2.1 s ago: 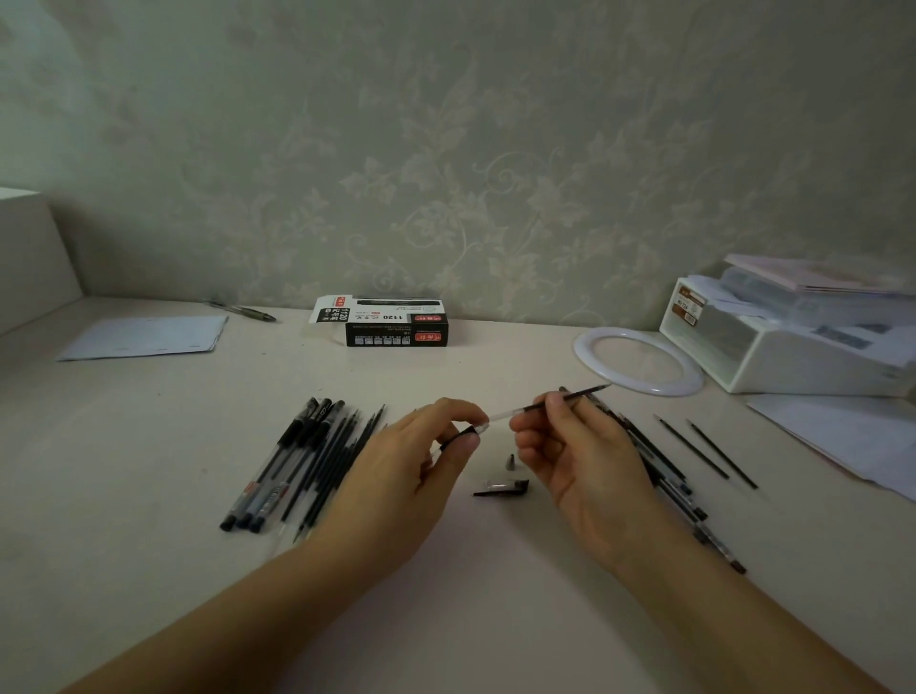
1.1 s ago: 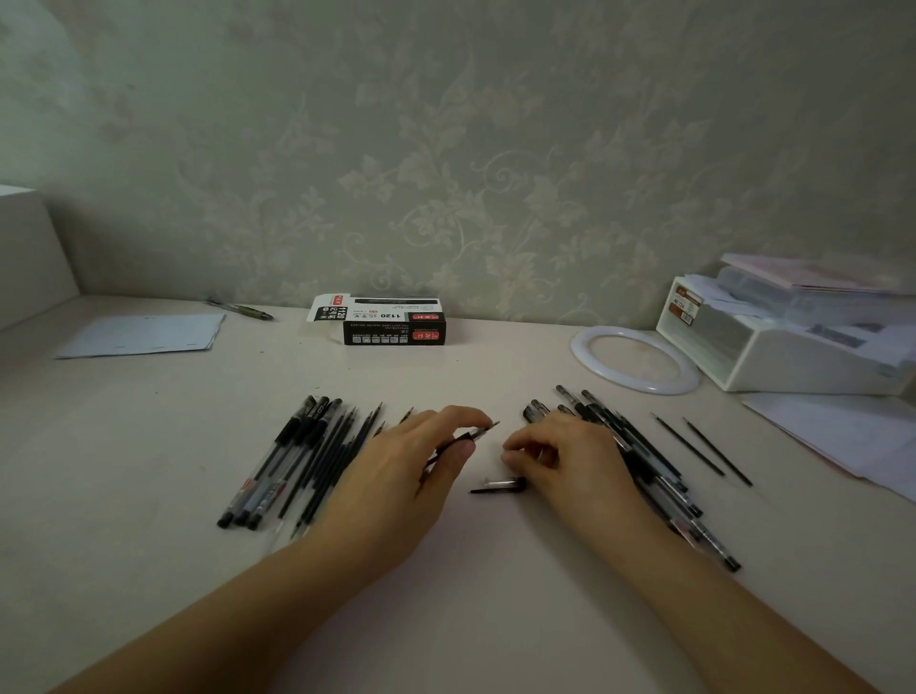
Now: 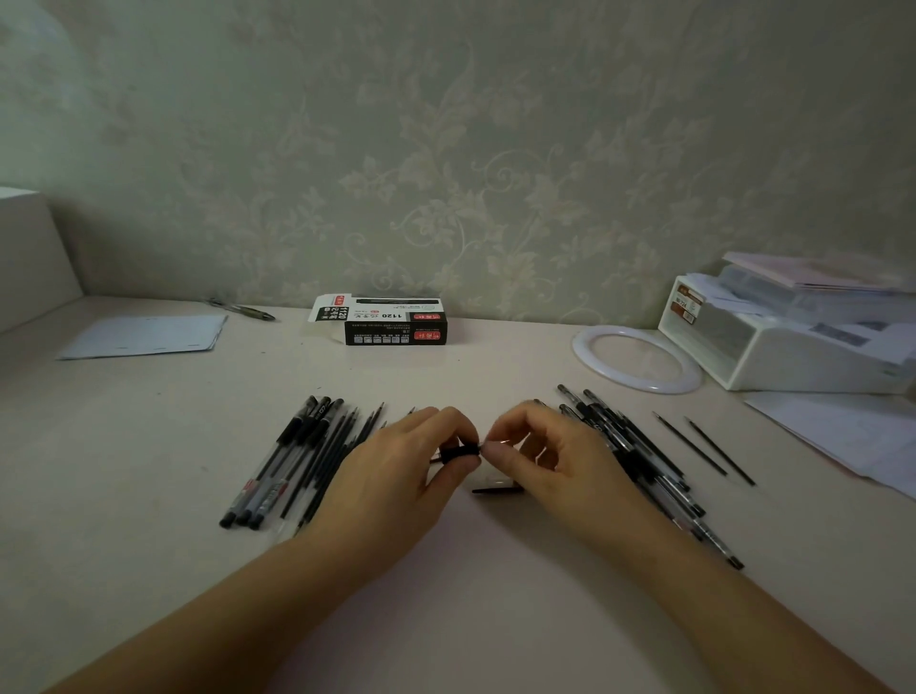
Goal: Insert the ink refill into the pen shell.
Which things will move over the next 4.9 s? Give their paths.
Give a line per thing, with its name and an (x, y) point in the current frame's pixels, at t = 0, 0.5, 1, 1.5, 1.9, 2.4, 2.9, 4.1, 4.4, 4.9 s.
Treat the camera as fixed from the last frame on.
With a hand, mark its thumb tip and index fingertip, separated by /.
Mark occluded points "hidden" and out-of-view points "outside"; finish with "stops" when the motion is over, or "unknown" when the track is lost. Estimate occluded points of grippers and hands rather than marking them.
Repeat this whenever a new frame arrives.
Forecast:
clear pen shell with black grip: (432, 461) (433, 460) (411, 443) (411, 454) (425, 463) (428, 462) (345, 389) (257, 457) stops
silver pen tip cone: (482, 451) (473, 436) (464, 423) (468, 440) (482, 460) hidden hidden hidden hidden hidden
pen cap with black clip: (498, 488) (498, 488) (506, 481) (512, 471) (508, 459) (496, 460) (377, 362) (294, 404) stops
clear pen shell with black grip: hidden hidden hidden hidden hidden hidden (568, 446) (549, 455) (483, 439) (457, 448)
pen cap with black clip: hidden hidden hidden hidden hidden hidden (535, 418) (515, 427) (508, 389) (506, 434)
left hand: (480, 457)/(479, 451) (484, 456)/(483, 456) (449, 432)/(454, 427) (451, 444)/(456, 437) (470, 460)/(477, 455) (471, 464)/(479, 459) (359, 376)/(353, 375) (456, 437)/(453, 443) (496, 440)/(501, 435) (487, 445)/(469, 458)
right hand: (481, 442)/(489, 452) (486, 438)/(493, 471) (472, 485)/(479, 470) (502, 471)/(519, 465) (491, 465)/(496, 459) (482, 467)/(481, 458) (523, 430)/(530, 412) (527, 431)/(543, 434) (488, 420)/(484, 447) (483, 429)/(486, 451)

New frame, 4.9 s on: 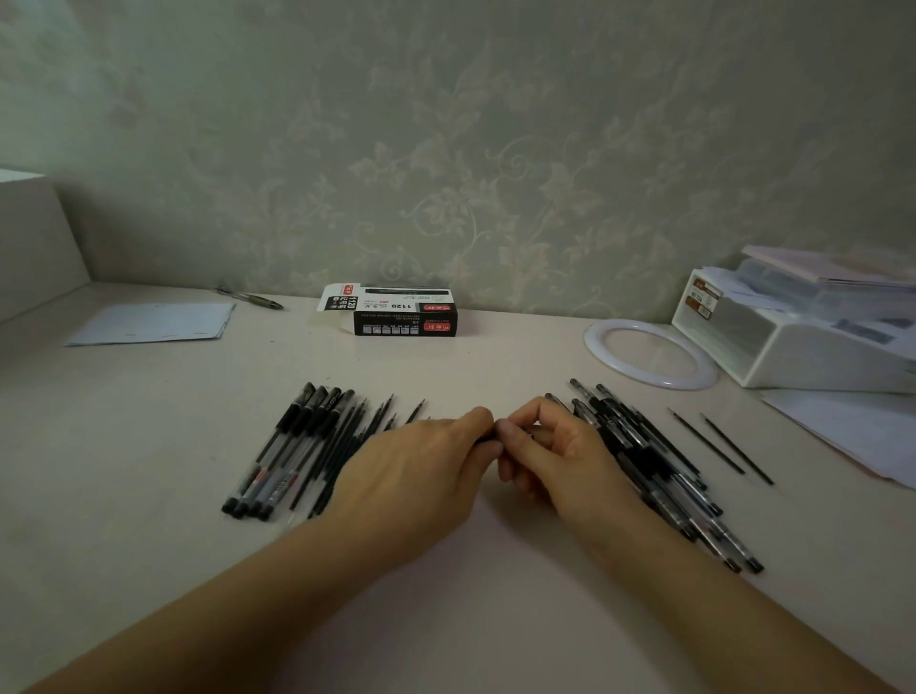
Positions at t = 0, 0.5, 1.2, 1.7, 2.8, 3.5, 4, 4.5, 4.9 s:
clear pen shell with black grip: (471, 442) (432, 430) (451, 443) (457, 457) (453, 449) (453, 451) (438, 442) (441, 443) (408, 428)
pen cap with black clip: (521, 429) (514, 447) (511, 478) stops
silver pen tip cone: hidden (476, 413) (504, 446) (505, 450) (499, 447) (504, 439) (556, 401) (528, 457) (528, 457)
black ink refill: hidden hidden hidden hidden hidden hidden (501, 419) (505, 414) (633, 384)
left hand: (502, 440)/(483, 452) (464, 421)/(448, 427) (496, 441)/(499, 435) (503, 463)/(484, 457) (492, 448)/(491, 454) (490, 445)/(500, 440) (466, 430)/(492, 416) (473, 431)/(501, 411) (446, 415)/(440, 395)
right hand: (497, 424)/(500, 446) (516, 453)/(513, 449) (498, 429)/(498, 455) (499, 437)/(502, 449) (496, 450)/(493, 425) (506, 441)/(504, 437) (563, 398)/(563, 397) (526, 415)/(520, 413) (650, 345)/(629, 362)

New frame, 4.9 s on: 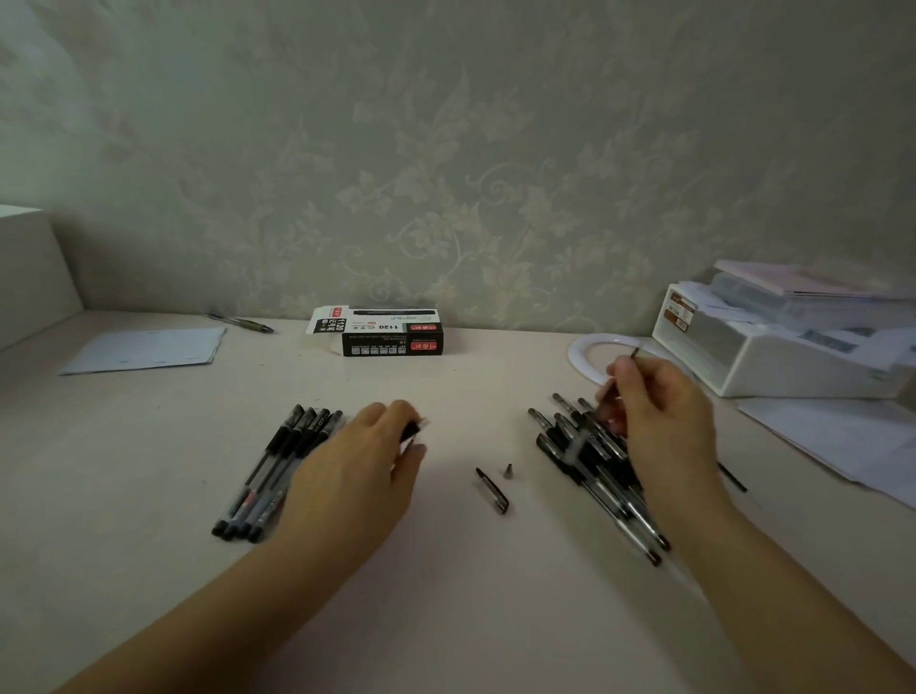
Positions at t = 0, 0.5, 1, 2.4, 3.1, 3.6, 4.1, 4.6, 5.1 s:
clear pen shell with black grip: (392, 446) (373, 456) (425, 450) (414, 467) (415, 461) (417, 464) (425, 467) (428, 462) (431, 459)
silver pen tip cone: (508, 471) (508, 471) hidden hidden (485, 434) (494, 436) (477, 459) stops
black ink refill: (604, 399) (646, 450) stops
black ink refill: hidden (401, 445) (474, 425) (453, 442) (461, 439) (469, 441) hidden hidden hidden
left hand: (429, 433)/(423, 414) (399, 441)/(382, 446) (465, 441)/(454, 439) (461, 448)/(466, 431) (458, 444)/(468, 440) (463, 449)/(474, 444) (474, 465)/(466, 465) (470, 453)/(477, 452) (469, 457)/(472, 452)
right hand: (621, 361)/(602, 378) (623, 426)/(631, 445) (470, 440)/(464, 442) (481, 465)/(489, 442) (488, 446)/(482, 438) (495, 446)/(492, 435) (481, 461)/(480, 455) (480, 444)/(491, 481) (484, 430)/(499, 487)

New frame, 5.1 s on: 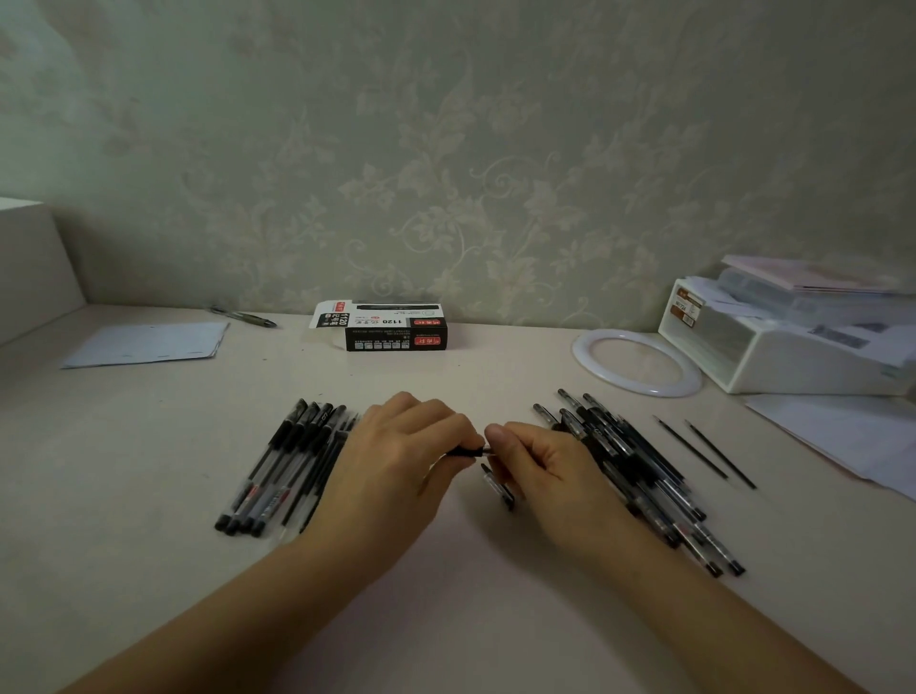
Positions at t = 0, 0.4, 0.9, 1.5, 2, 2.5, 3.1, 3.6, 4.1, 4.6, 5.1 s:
clear pen shell with black grip: (437, 454) (438, 453) (413, 447) (424, 451) (423, 442) (236, 453) (224, 459) stops
pen cap with black clip: (498, 486) (498, 486) (497, 481) (504, 452) (494, 428) (383, 418) (261, 407) stops
clear pen shell with black grip: hidden hidden hidden hidden hidden (595, 477) (482, 458) (454, 458) (408, 432) (424, 456) (435, 454)
pen cap with black clip: hidden hidden hidden hidden hidden (550, 443) (526, 403) (504, 432) (509, 448) (490, 461) (490, 461)
silver pen tip cone: hidden hidden hidden hidden hidden hidden hidden hidden (448, 413) (475, 441) (484, 452)
left hand: (474, 453)/(477, 447) (474, 445)/(483, 440) (446, 440)/(453, 436) (465, 456)/(463, 449) (459, 436)/(454, 434) (265, 427)/(260, 423) (488, 436)/(467, 449) (493, 449)/(474, 466) (449, 427)/(431, 429) (467, 449)/(462, 440) (477, 451)/(469, 455)
right hand: (489, 425)/(505, 483) (496, 429)/(505, 471) (480, 487)/(500, 484) (490, 457)/(487, 455) (491, 437)/(493, 416) (545, 442)/(567, 447) (511, 412)/(506, 437) (484, 436)/(485, 450) (514, 452)/(515, 445) (484, 443)/(483, 452) (483, 453)/(484, 451)

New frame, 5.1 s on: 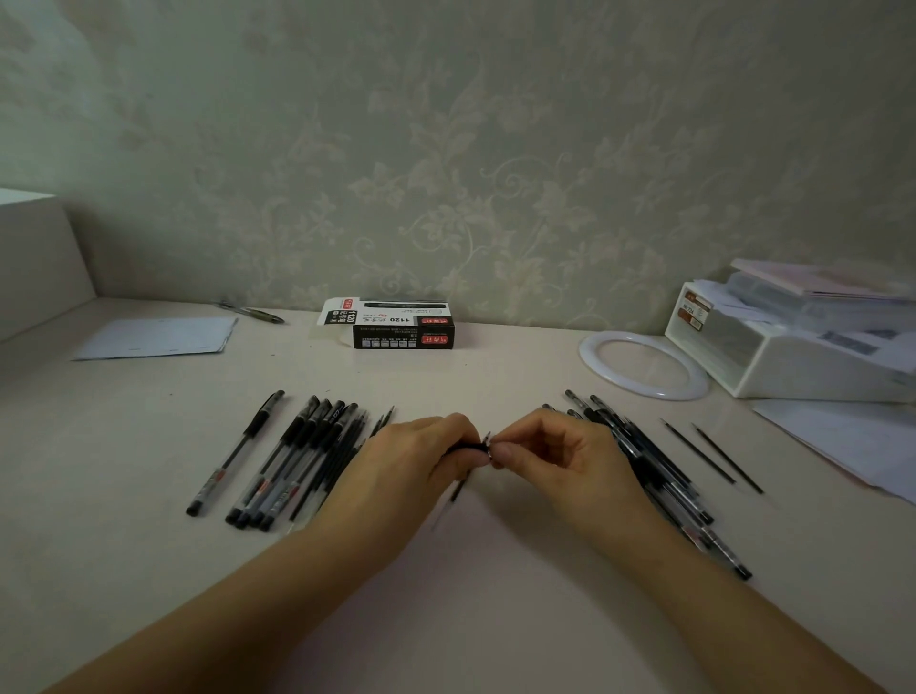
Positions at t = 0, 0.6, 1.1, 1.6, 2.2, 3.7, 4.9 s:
silver pen tip cone: (492, 451) (490, 446) (493, 448) hidden hidden hidden (512, 474)
black ink refill: hidden hidden hidden (477, 435) (496, 432) (692, 453) (692, 453)
black ink refill: (467, 477) (467, 477) (467, 477) (467, 477) hidden (525, 425) (559, 402)
left hand: (485, 450)/(477, 453) (485, 447)/(476, 449) (485, 446)/(479, 450) (459, 435)/(489, 418) (485, 438)/(509, 413) (494, 447)/(478, 447) (489, 446)/(492, 453)
right hand: (491, 452)/(492, 450) (492, 441)/(488, 437) (493, 446)/(494, 448) (508, 468)/(492, 464) (500, 428)/(483, 424) (512, 423)/(494, 434) (564, 386)/(542, 405)

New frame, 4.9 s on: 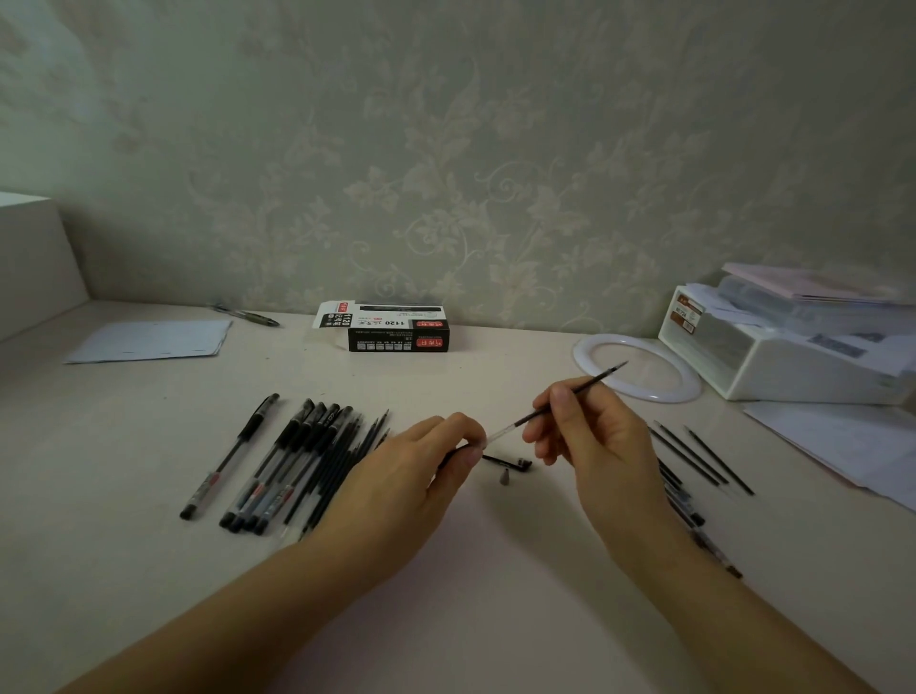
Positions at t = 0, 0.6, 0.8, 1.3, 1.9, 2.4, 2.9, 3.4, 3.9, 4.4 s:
clear pen shell with black grip: (437, 467) (431, 461) (432, 466) (435, 472) (444, 468) (439, 465) (443, 469) (444, 459) (417, 456) (424, 462)
silver pen tip cone: (505, 477) (506, 475) (502, 470) (490, 458) (497, 460) (492, 458) (496, 467) (483, 457) (472, 447) (477, 462)
black ink refill: (551, 405) (470, 435) (470, 444) (475, 458) hidden hidden hidden hidden hidden hidden
left hand: (482, 449)/(485, 456) (470, 442)/(487, 425) (468, 448)/(490, 435) (475, 459)/(494, 451) (481, 463)/(494, 458) (482, 463)/(488, 452) (485, 473)/(490, 465) (482, 462)/(490, 459) (451, 446)/(460, 440) (464, 462)/(468, 450)
right hand: (556, 389)/(535, 408) (492, 477)/(492, 465) (504, 476)/(497, 476) (497, 455)/(491, 447) (497, 439)/(503, 484) (492, 447)/(491, 472) (491, 450)/(498, 468) (493, 439)/(500, 483) (504, 462)/(502, 457) (490, 467)/(479, 456)

